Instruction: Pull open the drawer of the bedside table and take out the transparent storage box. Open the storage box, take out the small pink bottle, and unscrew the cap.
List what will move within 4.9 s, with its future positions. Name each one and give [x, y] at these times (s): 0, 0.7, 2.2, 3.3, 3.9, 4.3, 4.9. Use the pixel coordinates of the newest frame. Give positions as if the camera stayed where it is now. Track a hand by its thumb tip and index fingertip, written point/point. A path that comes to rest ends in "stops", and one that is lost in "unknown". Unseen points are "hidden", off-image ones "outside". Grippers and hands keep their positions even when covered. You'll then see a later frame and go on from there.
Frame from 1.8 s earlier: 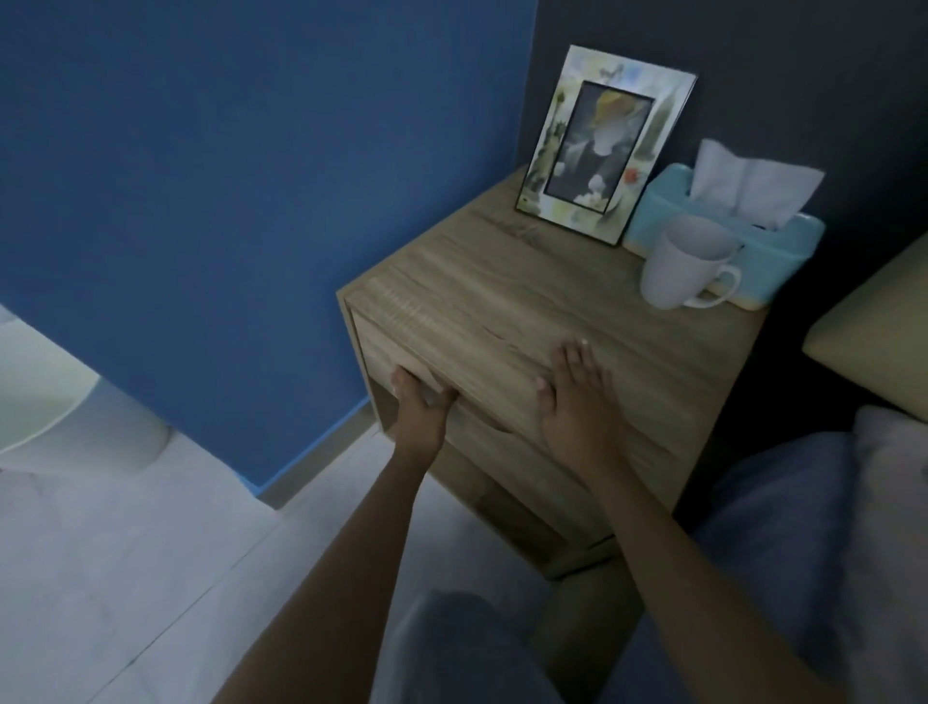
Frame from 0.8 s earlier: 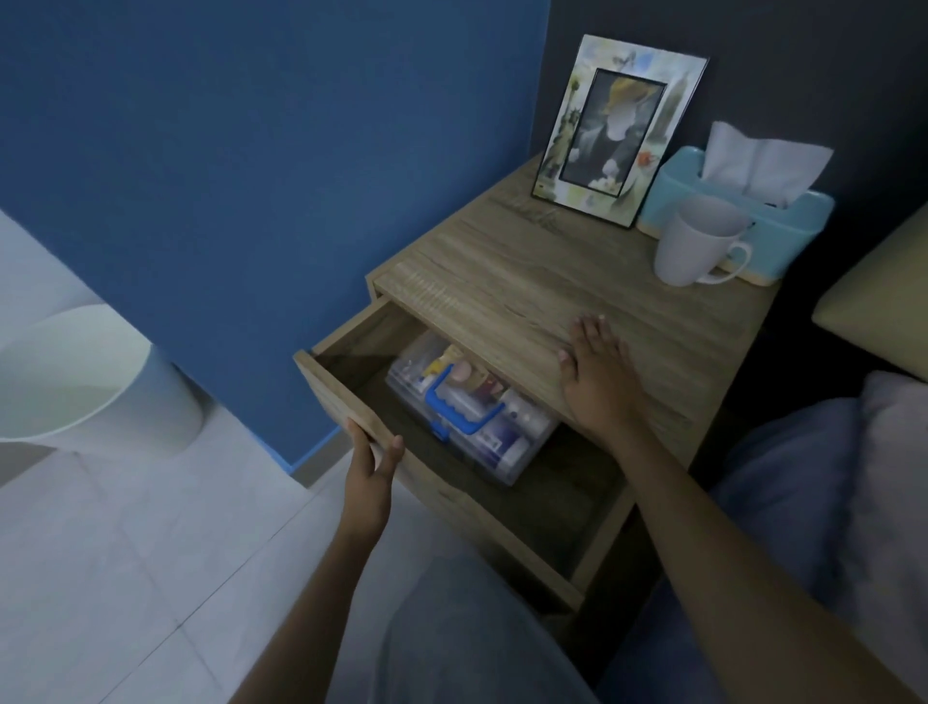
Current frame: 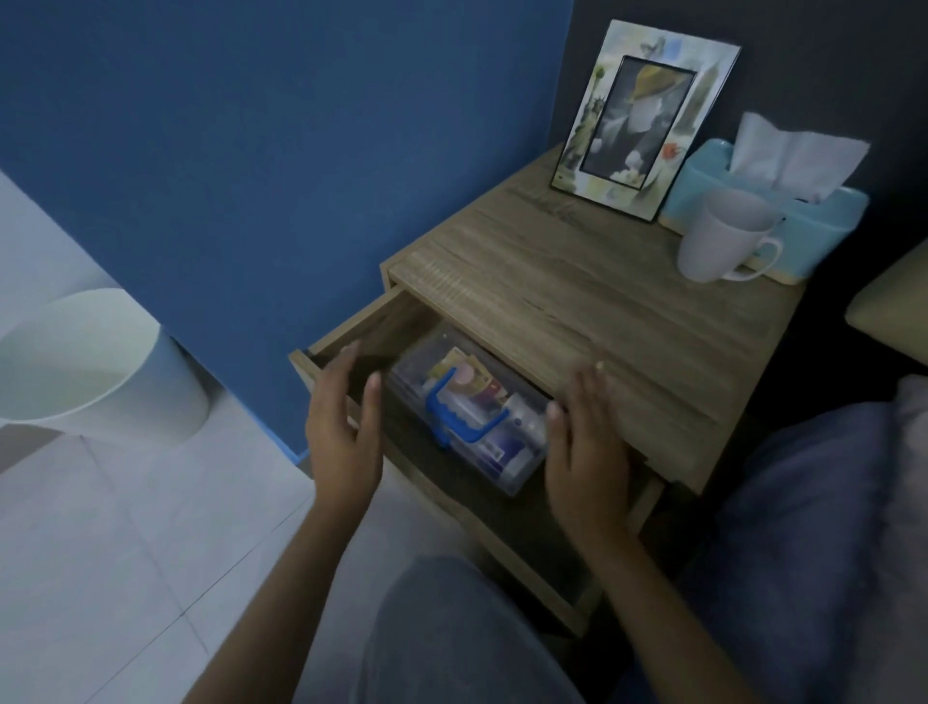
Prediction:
transparent storage box with blue handle: [471, 411] [476, 412] [555, 247] [551, 233] [548, 229] [548, 229] [556, 227]
left hand: [372, 374]/[357, 344] [432, 331]/[424, 359] [485, 197]/[472, 250] [549, 236]/[564, 278] [550, 236]/[563, 265] [524, 276]/[526, 282] [454, 199]/[453, 197]
right hand: [553, 404]/[571, 364] [532, 433]/[518, 442] [632, 216]/[618, 238] [633, 204]/[607, 232] [631, 199]/[603, 227] [634, 194]/[605, 221] [696, 158]/[657, 169]

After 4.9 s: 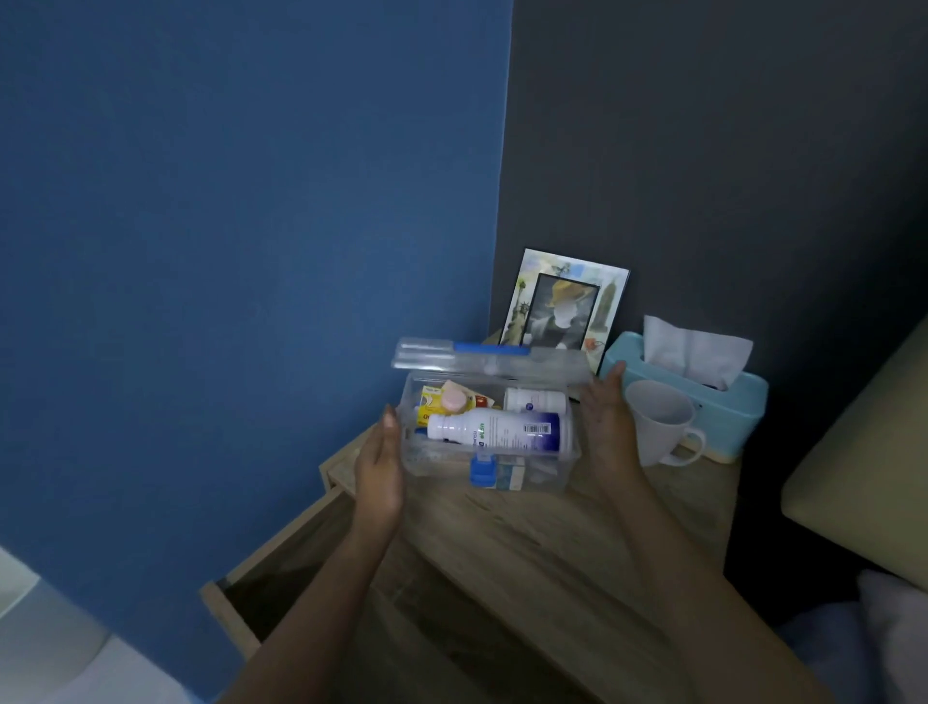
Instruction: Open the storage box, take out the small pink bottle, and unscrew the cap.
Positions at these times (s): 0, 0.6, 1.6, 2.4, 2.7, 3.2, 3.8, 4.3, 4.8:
small clear container with pink cap: [454, 398] [454, 398] hidden [575, 484] [581, 482] [574, 497] [569, 499] [567, 503] [568, 512]
left hand: [387, 412]/[391, 402] [396, 394]/[397, 386] [465, 395]/[452, 388] [567, 482]/[570, 455] [577, 481]/[584, 466] [565, 491]/[574, 500] [565, 494]/[570, 488] [567, 511]/[572, 477] [562, 487]/[579, 508]
right hand: [605, 368]/[577, 369] [573, 339]/[557, 358] [563, 389]/[536, 403] [581, 477]/[566, 453] [593, 483]/[568, 464] [587, 496]/[564, 476] [584, 505]/[565, 485] stops

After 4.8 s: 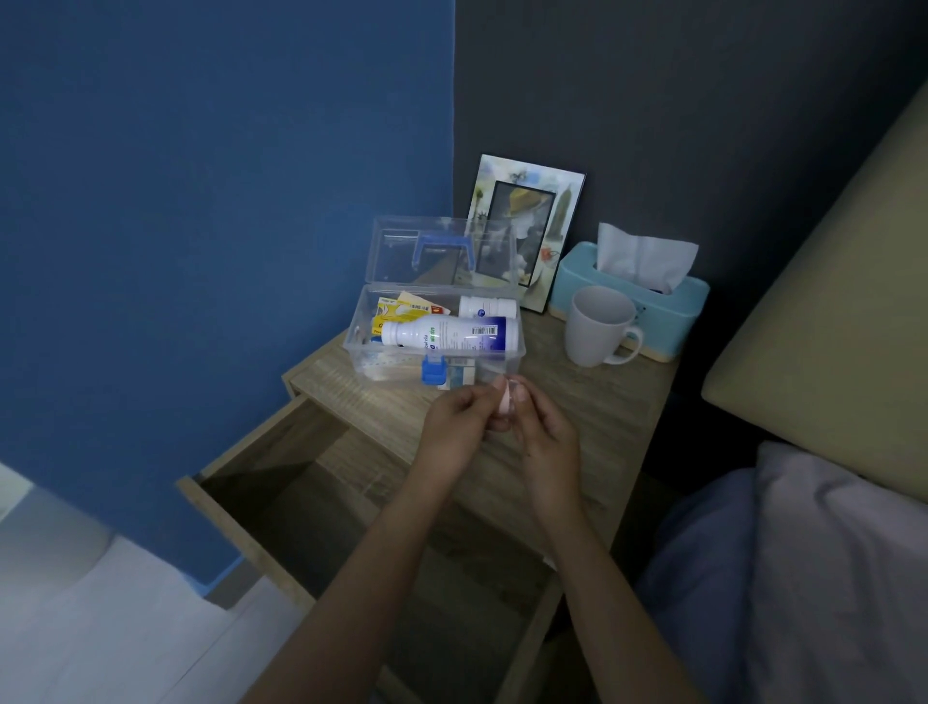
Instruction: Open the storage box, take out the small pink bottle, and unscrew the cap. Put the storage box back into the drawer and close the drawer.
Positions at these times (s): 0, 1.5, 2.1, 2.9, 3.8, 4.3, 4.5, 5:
small clear container with pink cap: [505, 398] [510, 408] [515, 438] [522, 452] stops
white mug: [599, 325] [599, 325] [599, 325] [599, 325] [598, 327] [605, 345] [604, 375] [594, 393]
left hand: [499, 376]/[515, 394] [495, 401]/[508, 401] [509, 458]/[501, 423] [512, 464]/[506, 430] [483, 451]/[479, 420] stops
right hand: [515, 392]/[503, 374] [530, 413]/[521, 388] [524, 444]/[535, 427] [531, 466]/[532, 436] [637, 327]/[628, 332] [645, 351]/[628, 357] [649, 381]/[639, 399] [641, 397]/[630, 417]

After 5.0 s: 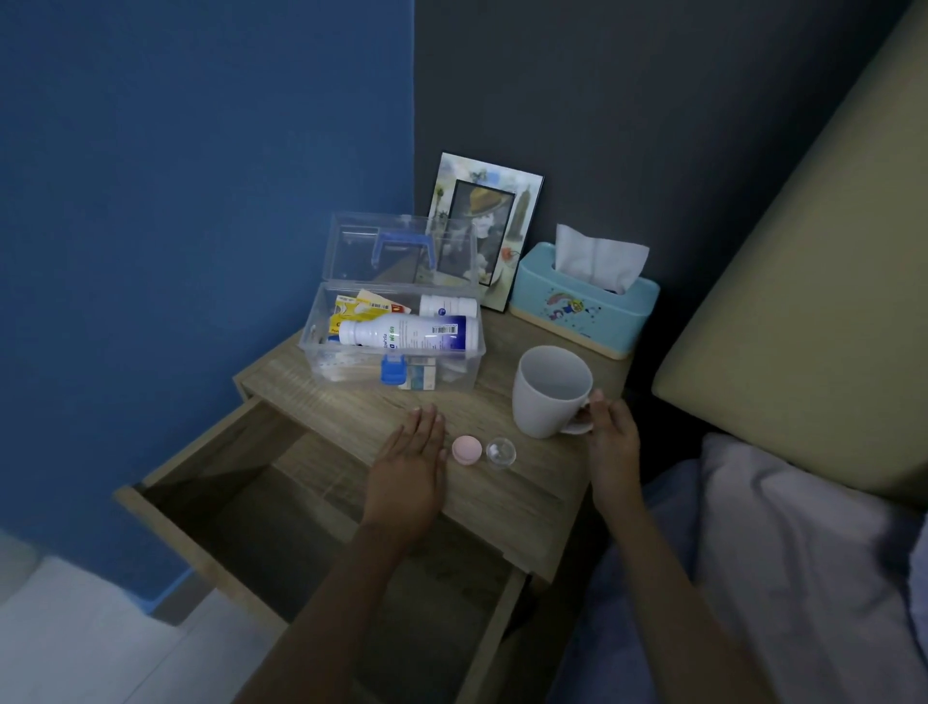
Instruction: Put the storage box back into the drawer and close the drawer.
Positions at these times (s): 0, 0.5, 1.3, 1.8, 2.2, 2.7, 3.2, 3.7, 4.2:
left hand: [442, 449]/[439, 417] [364, 358]/[360, 330] [301, 280]/[341, 311] [298, 280]/[313, 289] [322, 310]/[332, 319] [377, 355]/[394, 377] [396, 363]/[390, 377] [389, 339]/[382, 365] [392, 339]/[397, 372]
right hand: [595, 394]/[585, 413] [586, 322]/[579, 321] [490, 179]/[472, 218] [475, 294]/[456, 308] [455, 315]/[463, 319] [456, 315]/[463, 316] stops

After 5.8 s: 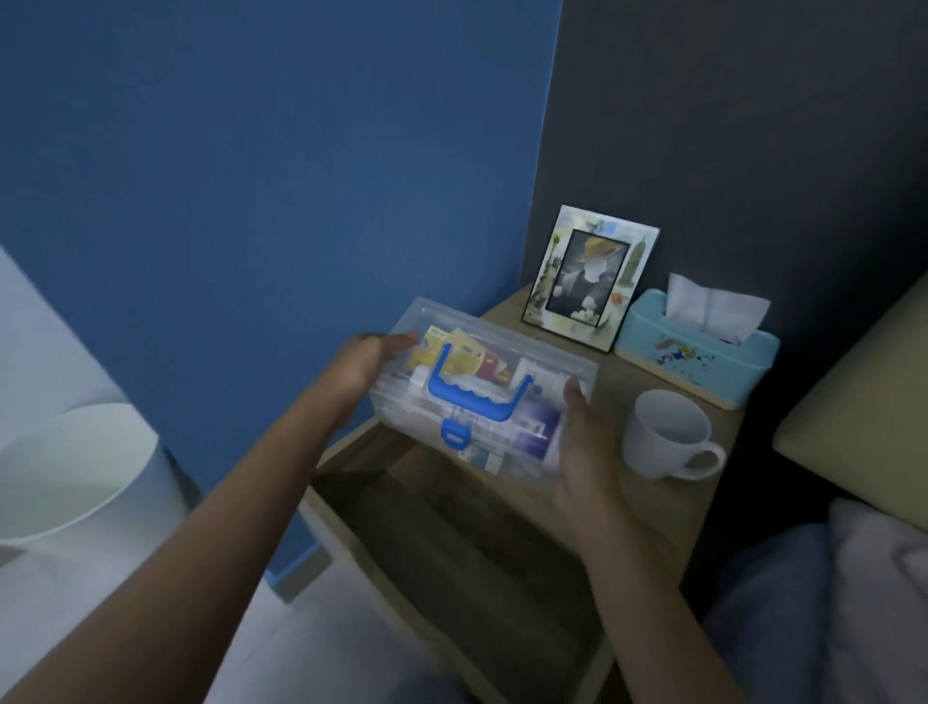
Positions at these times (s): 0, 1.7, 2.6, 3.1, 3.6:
wooden drawer: [450, 559] [450, 559] [427, 584] [451, 538] [475, 517]
transparent storage box with blue handle: [483, 395] [429, 524] [426, 518] [426, 518] hidden
left hand: [418, 333]/[418, 352] [373, 474]/[366, 479] [347, 502]/[338, 487] [391, 459]/[383, 452] [410, 437]/[413, 438]
right hand: [565, 382]/[543, 400] [481, 542]/[499, 545] [462, 464]/[487, 432] stops

